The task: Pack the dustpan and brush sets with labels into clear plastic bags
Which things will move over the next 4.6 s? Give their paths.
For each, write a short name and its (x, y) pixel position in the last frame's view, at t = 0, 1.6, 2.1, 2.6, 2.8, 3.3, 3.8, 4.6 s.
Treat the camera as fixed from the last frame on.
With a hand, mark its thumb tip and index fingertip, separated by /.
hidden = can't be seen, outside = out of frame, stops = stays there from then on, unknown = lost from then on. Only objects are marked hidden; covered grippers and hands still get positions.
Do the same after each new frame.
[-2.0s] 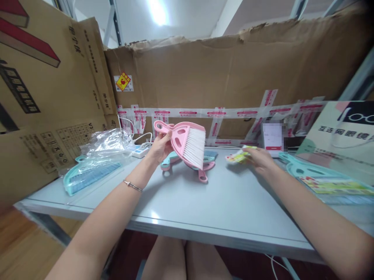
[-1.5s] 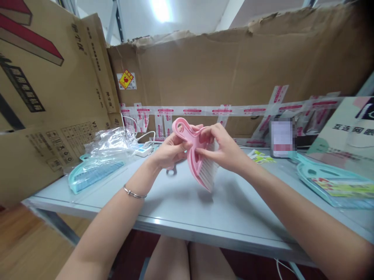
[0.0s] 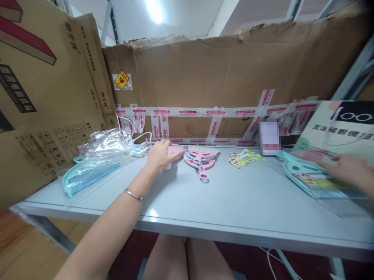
pink dustpan: (174, 152) (159, 151) stops
teal dustpan: (316, 176) (194, 149) (201, 141) (185, 142) (194, 154) (192, 157) (169, 141) (185, 153)
teal brush with blue bristles: (320, 179) (196, 149) (202, 142) (188, 145) (197, 156) (198, 157) (197, 149) (215, 153)
yellow-green paper label: (324, 183) (205, 151) (213, 144) (237, 153) (250, 157) stops
clear plastic bag: (324, 183) (151, 126) (109, 146) stops
left hand: (184, 152)/(172, 150) (122, 123)/(135, 128) (123, 119)/(98, 111) (170, 131)/(172, 125) (184, 139)/(184, 133) (198, 151)/(195, 141) (168, 137)/(157, 135) (184, 127)/(188, 111)
right hand: (304, 159)/(319, 157) (204, 150)/(207, 147) (210, 146)/(211, 141) unknown

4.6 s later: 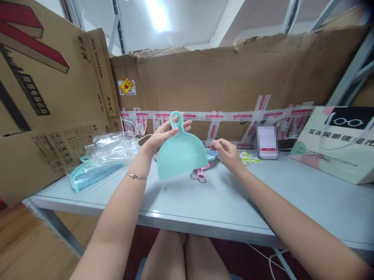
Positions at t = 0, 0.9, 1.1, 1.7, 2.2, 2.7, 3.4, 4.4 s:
teal dustpan: (181, 153) (192, 166) (192, 166) (195, 165) (189, 168) (181, 164) (196, 169) (197, 177)
teal brush with blue bristles: (211, 154) hidden hidden (235, 132) (207, 156) (207, 163) (196, 167) (196, 175)
left hand: (181, 129)/(186, 115) (190, 150)/(193, 152) (190, 150)/(193, 152) (190, 150)/(195, 150) (191, 153)/(197, 149) (190, 145)/(193, 146) (198, 153)/(197, 153) (201, 153)/(188, 162)

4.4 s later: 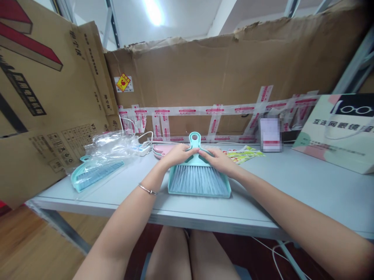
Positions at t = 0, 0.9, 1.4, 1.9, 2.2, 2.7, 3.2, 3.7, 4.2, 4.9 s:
teal dustpan: (199, 173) (200, 175) (201, 175) (201, 174) (201, 174) (200, 172) (194, 160) (193, 149) (196, 147) (198, 149)
teal brush with blue bristles: (198, 170) (200, 174) (201, 174) (200, 174) (200, 173) (200, 172) (192, 160) (193, 152) (196, 149) (199, 151)
yellow-green paper label: (237, 152) (230, 154) (232, 154) (232, 152) (234, 148) (248, 125) (195, 171) (196, 155) (198, 149) (201, 148)
left hand: (202, 148)/(189, 158) (203, 154)/(191, 160) (202, 155)/(189, 159) (203, 155)/(190, 159) (203, 154)/(191, 160) (200, 152)/(192, 159) (192, 142)/(185, 151) (192, 136)/(186, 141) (196, 148)/(189, 139) (139, 140)/(129, 142)
right hand: (197, 152)/(194, 158) (237, 157)/(236, 153) (247, 156)/(240, 152) (233, 155)/(241, 156) (241, 147)/(244, 147) (248, 124)/(243, 126) (198, 161)/(200, 157) (200, 147)/(210, 146) (210, 140)/(228, 137) (202, 147)/(203, 146)

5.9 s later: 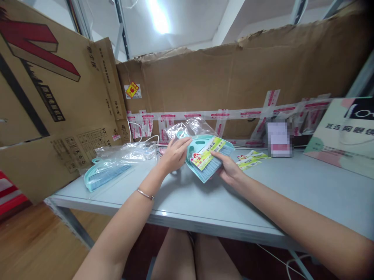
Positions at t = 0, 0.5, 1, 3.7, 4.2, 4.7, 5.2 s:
teal dustpan: (207, 154) (207, 154) hidden (210, 160) (209, 159) (204, 157) (198, 152)
teal brush with blue bristles: (207, 156) (206, 155) hidden (209, 162) (208, 161) (204, 159) (198, 154)
yellow-green paper label: (208, 153) (208, 155) hidden (209, 159) (205, 156) (203, 159) (198, 152)
clear plastic bag: (190, 132) (194, 140) (199, 139) (206, 153) (206, 152) (202, 151) (197, 149)
left hand: (185, 150)/(194, 141) (193, 153)/(199, 141) (199, 161)/(208, 154) (193, 158)/(193, 156) (191, 156)/(192, 154) (189, 155)/(188, 153) (184, 151)/(183, 149)

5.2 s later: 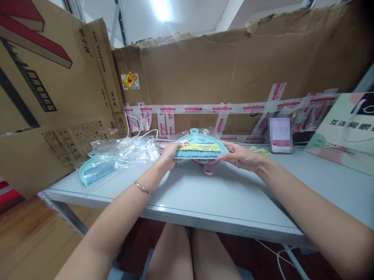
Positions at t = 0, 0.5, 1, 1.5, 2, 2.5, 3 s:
teal dustpan: (199, 146) (200, 140) (201, 138) (201, 126) (206, 134) (209, 175) (209, 180)
teal brush with blue bristles: (198, 149) (199, 142) (201, 139) (201, 128) (205, 135) (208, 177) (209, 182)
yellow-green paper label: (199, 146) (200, 140) (200, 136) (200, 127) (203, 139) (206, 179) (208, 190)
clear plastic bag: (199, 143) (200, 139) (200, 140) (201, 129) (203, 134) (207, 177) (209, 186)
left hand: (183, 145)/(183, 143) (190, 150)/(191, 140) (190, 140)/(184, 138) (189, 143)/(186, 137) (188, 142)/(185, 145) (187, 183)/(187, 185) (186, 194)/(188, 199)
right hand: (218, 158)/(209, 144) (218, 150)/(219, 145) (216, 144)/(221, 146) (220, 140)/(222, 146) (209, 156)/(230, 121) (221, 204)/(216, 170) (226, 208)/(221, 184)

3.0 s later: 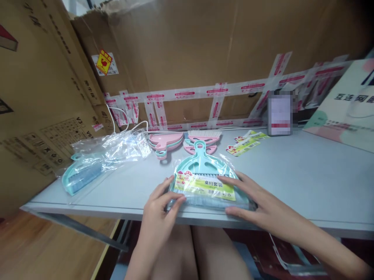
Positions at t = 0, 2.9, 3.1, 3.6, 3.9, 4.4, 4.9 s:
pink dustpan: (165, 140) (161, 120) (156, 187) (203, 180) (213, 185) (210, 184) (209, 179)
pink brush with white bristles: (203, 139) (203, 139) (203, 139) (203, 139) (203, 139) (202, 138) (252, 105)
teal dustpan: (206, 177) (306, 131) stops
teal brush with blue bristles: (205, 179) (311, 137) stops
yellow-green paper label: (205, 186) (321, 148) stops
clear plastic bag: (206, 181) (319, 150) stops
left hand: (181, 197)/(184, 200) (133, 117)/(135, 123) (151, 114)/(151, 129) (195, 149)/(191, 133) (195, 167)/(192, 154) (192, 169)/(195, 161) (193, 162)/(196, 161)

